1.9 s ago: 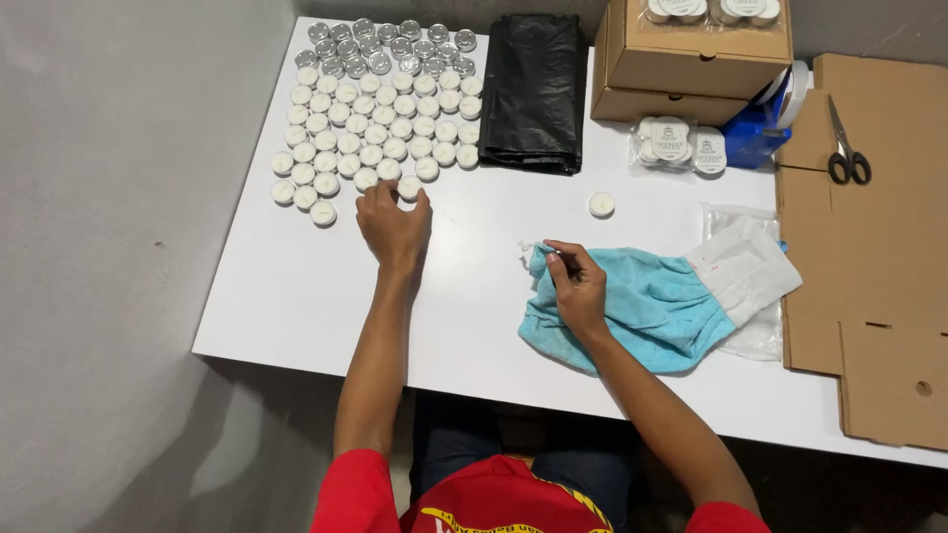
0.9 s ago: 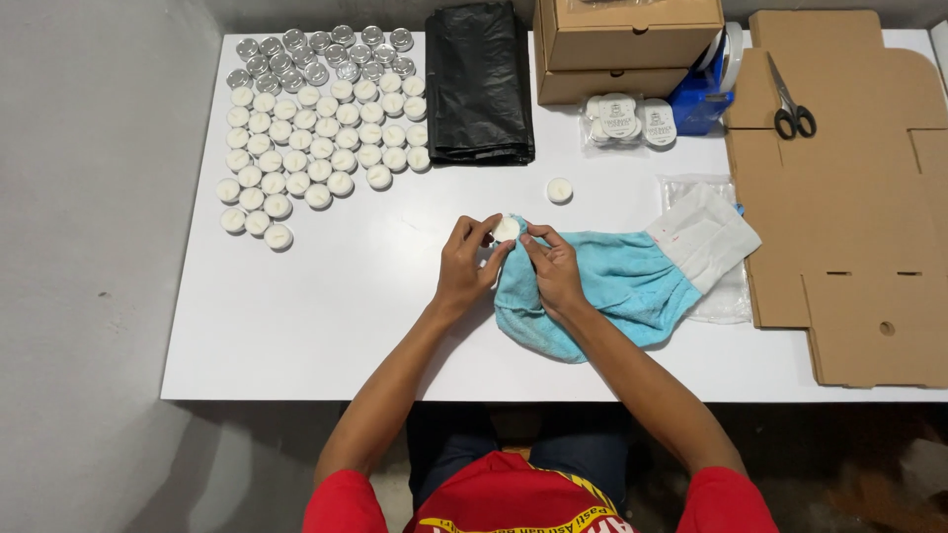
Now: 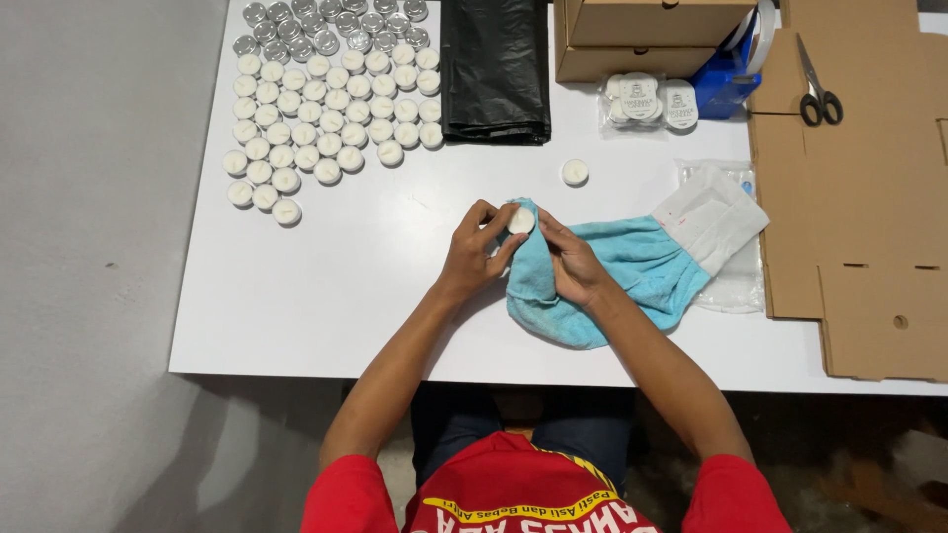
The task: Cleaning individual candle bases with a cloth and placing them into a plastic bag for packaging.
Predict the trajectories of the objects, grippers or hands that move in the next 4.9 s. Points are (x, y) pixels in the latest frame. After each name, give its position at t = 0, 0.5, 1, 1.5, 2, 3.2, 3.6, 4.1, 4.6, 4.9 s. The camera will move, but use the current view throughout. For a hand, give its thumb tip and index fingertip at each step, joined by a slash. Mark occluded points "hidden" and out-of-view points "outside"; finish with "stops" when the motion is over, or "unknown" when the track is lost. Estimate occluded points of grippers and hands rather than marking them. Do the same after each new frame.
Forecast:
right hand: (541, 224)/(523, 205) (533, 224)/(518, 213) (541, 222)/(536, 206) (529, 224)/(524, 208) (537, 226)/(523, 202) (536, 230)/(525, 222) (536, 229)/(536, 225) (536, 227)/(533, 220) (540, 226)/(528, 218) (540, 223)/(529, 211)

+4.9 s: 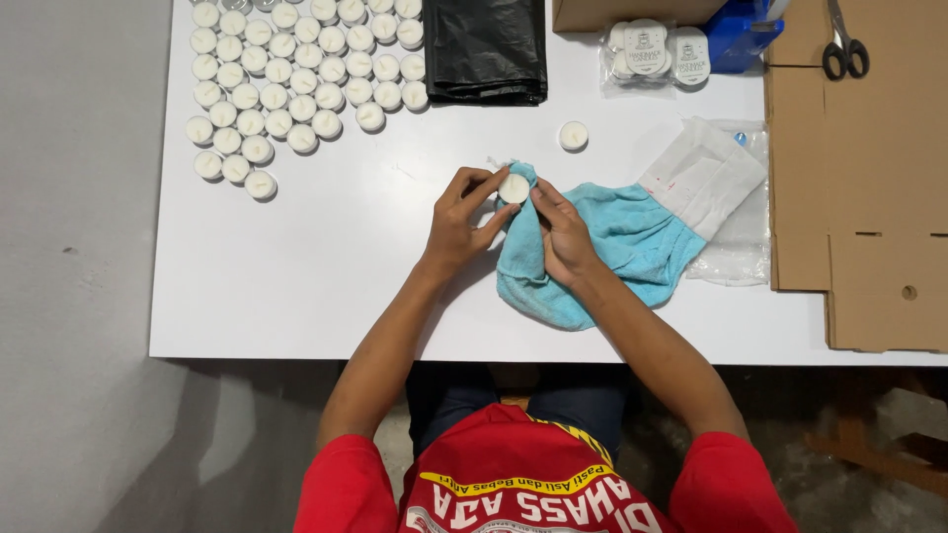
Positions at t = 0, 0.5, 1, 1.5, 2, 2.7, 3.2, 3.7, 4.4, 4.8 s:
white tealight candle: (514, 188) (511, 189) (511, 191) (511, 191) (508, 191) (506, 188) (504, 187) (461, 154) (539, 132) (540, 134)
left hand: (513, 202)/(508, 168) (513, 203)/(506, 169) (513, 206)/(505, 171) (514, 206)/(506, 171) (512, 208)/(504, 171) (513, 203)/(504, 167) (509, 201)/(498, 167) (470, 166)/(452, 136) (545, 149)/(527, 116) (457, 175)/(445, 157)
right hand: (535, 190)/(523, 177) (526, 196)/(512, 189) (529, 196)/(520, 192) (526, 193)/(517, 188) (529, 197)/(523, 194) (528, 192)/(518, 191) (522, 201)/(524, 175) (519, 209)/(506, 214) (484, 246)/(475, 246) (503, 238)/(501, 236)

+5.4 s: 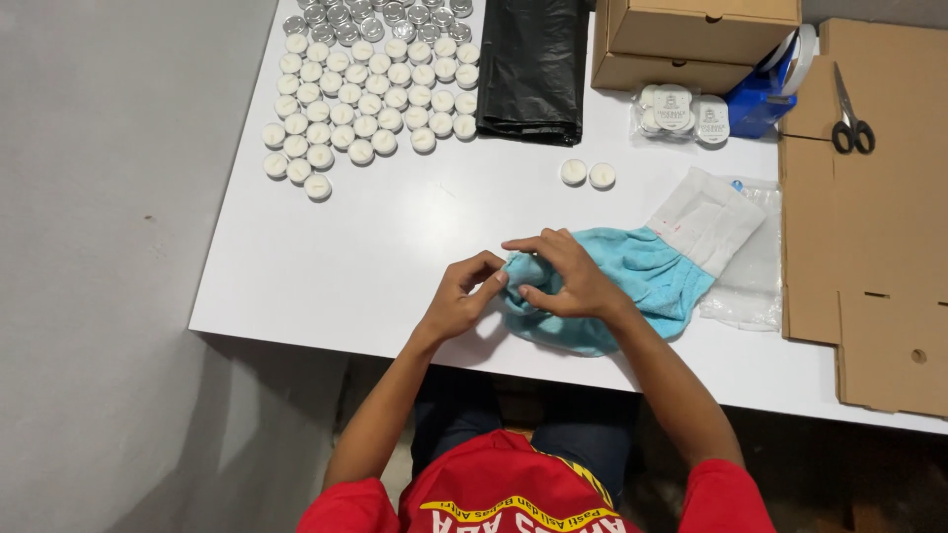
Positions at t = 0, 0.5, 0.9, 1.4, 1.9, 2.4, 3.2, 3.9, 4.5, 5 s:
white tealight candle: (317, 187) (317, 187) (315, 187) (460, 219) (554, 202) (543, 211) stops
left hand: (506, 273)/(514, 278) (438, 234)/(423, 222) (330, 193)/(293, 190) (469, 233)/(452, 198) (558, 214)/(554, 181) (548, 220)/(541, 190) stops
right hand: (519, 290)/(506, 249) (537, 236)/(539, 242) (537, 242)/(545, 247) (541, 232)/(543, 223) (582, 210)/(575, 193) (561, 221)/(559, 205) (572, 226)/(562, 200) (568, 230)/(560, 206) stops

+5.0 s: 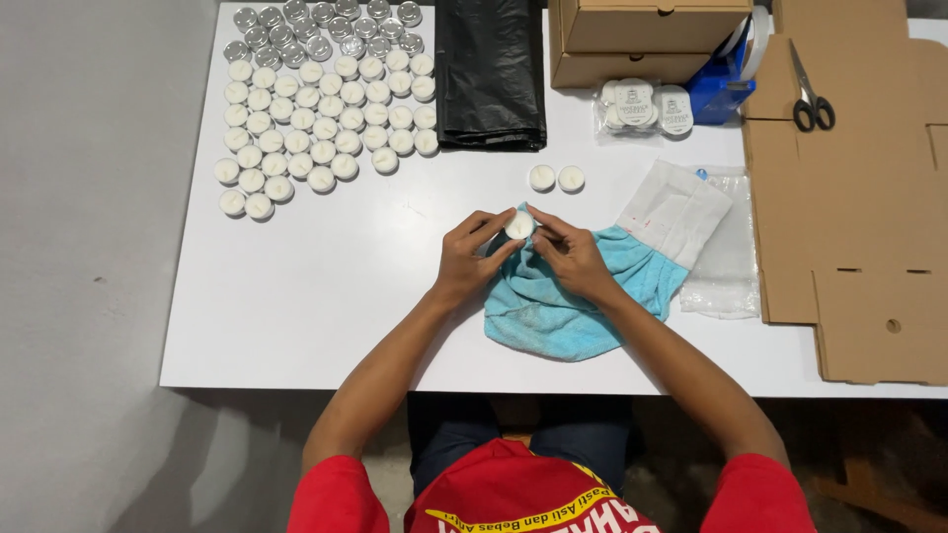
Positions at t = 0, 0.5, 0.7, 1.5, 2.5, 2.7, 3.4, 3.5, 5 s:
white tealight candle: (518, 225) (525, 231) (526, 230) (528, 235) (529, 234) (528, 233) (528, 234) (527, 233) (518, 183)
left hand: (519, 240)/(514, 207) (526, 244)/(514, 206) (527, 247)/(518, 214) (528, 247)/(523, 213) (529, 248)/(526, 214) (528, 247)/(522, 213) (527, 248)/(521, 215) (527, 249)/(522, 215) (504, 209)/(478, 181)

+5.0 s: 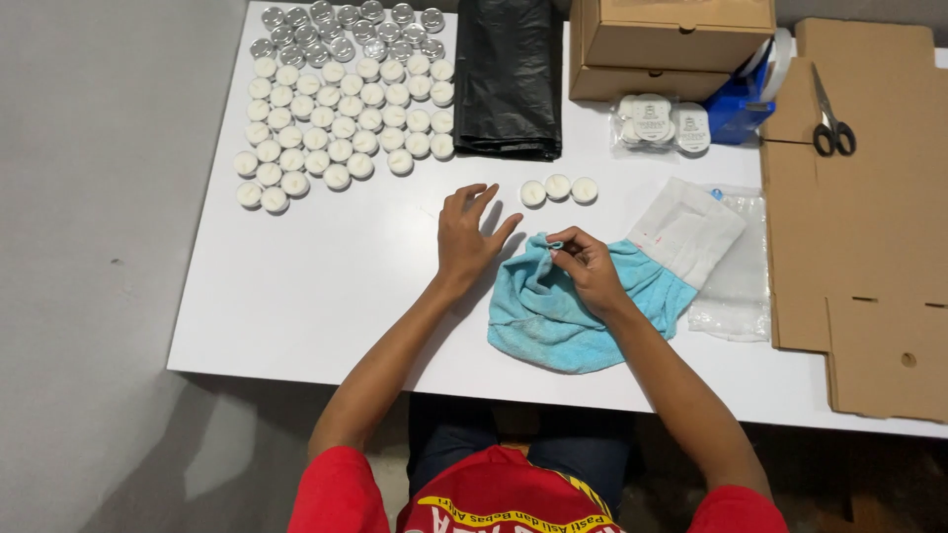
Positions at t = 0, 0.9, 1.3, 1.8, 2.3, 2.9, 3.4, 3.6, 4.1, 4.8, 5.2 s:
white tealight candle: (400, 161) (418, 175) (546, 231) (537, 239) (545, 241) (542, 242) (540, 246) stops
left hand: (519, 218)/(495, 188) (428, 187)/(406, 164) (545, 249)/(541, 214) (539, 253)/(535, 223) (545, 256)/(540, 222) (541, 256)/(540, 226) (538, 261)/(538, 229) stops
right hand: (549, 252)/(544, 239) (550, 251)/(544, 238) (561, 237)/(555, 216) (553, 249)/(550, 238) (558, 252)/(550, 226) (554, 248)/(543, 224) (552, 260)/(549, 234) (550, 263)/(546, 232) (551, 264)/(546, 238) stops

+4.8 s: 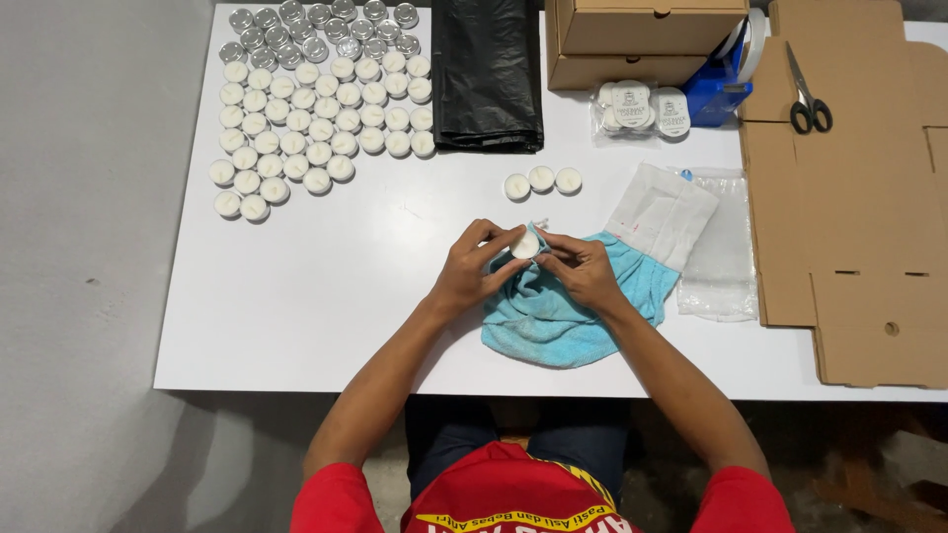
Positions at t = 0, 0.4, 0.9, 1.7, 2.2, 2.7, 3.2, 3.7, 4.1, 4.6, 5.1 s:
white tealight candle: (524, 244) (526, 244) (524, 243) (525, 240) (525, 242) (521, 235) (487, 198) stops
blue and white cloth: (595, 280) (595, 278) (595, 279) (595, 279) (594, 280) (593, 279) (592, 280) (599, 283) (593, 284) (766, 267) (876, 295)
left hand: (525, 259)/(524, 227) (525, 259)/(524, 225) (524, 258)/(521, 225) (531, 258)/(521, 222) (531, 259)/(521, 224) (529, 252)/(516, 217) (494, 211)/(475, 190) (489, 203)/(449, 172) (476, 202)/(457, 180) (472, 206)/(462, 186) (468, 204)/(462, 186)
right hand: (537, 258)/(530, 230) (540, 254)/(536, 234) (534, 258)/(529, 230) (541, 254)/(535, 226) (533, 253)/(528, 226) (538, 245)/(538, 234) (532, 251)/(528, 241) (614, 227)/(594, 220) (560, 324)/(581, 284) (785, 279)/(825, 291) (843, 305)/(883, 294)

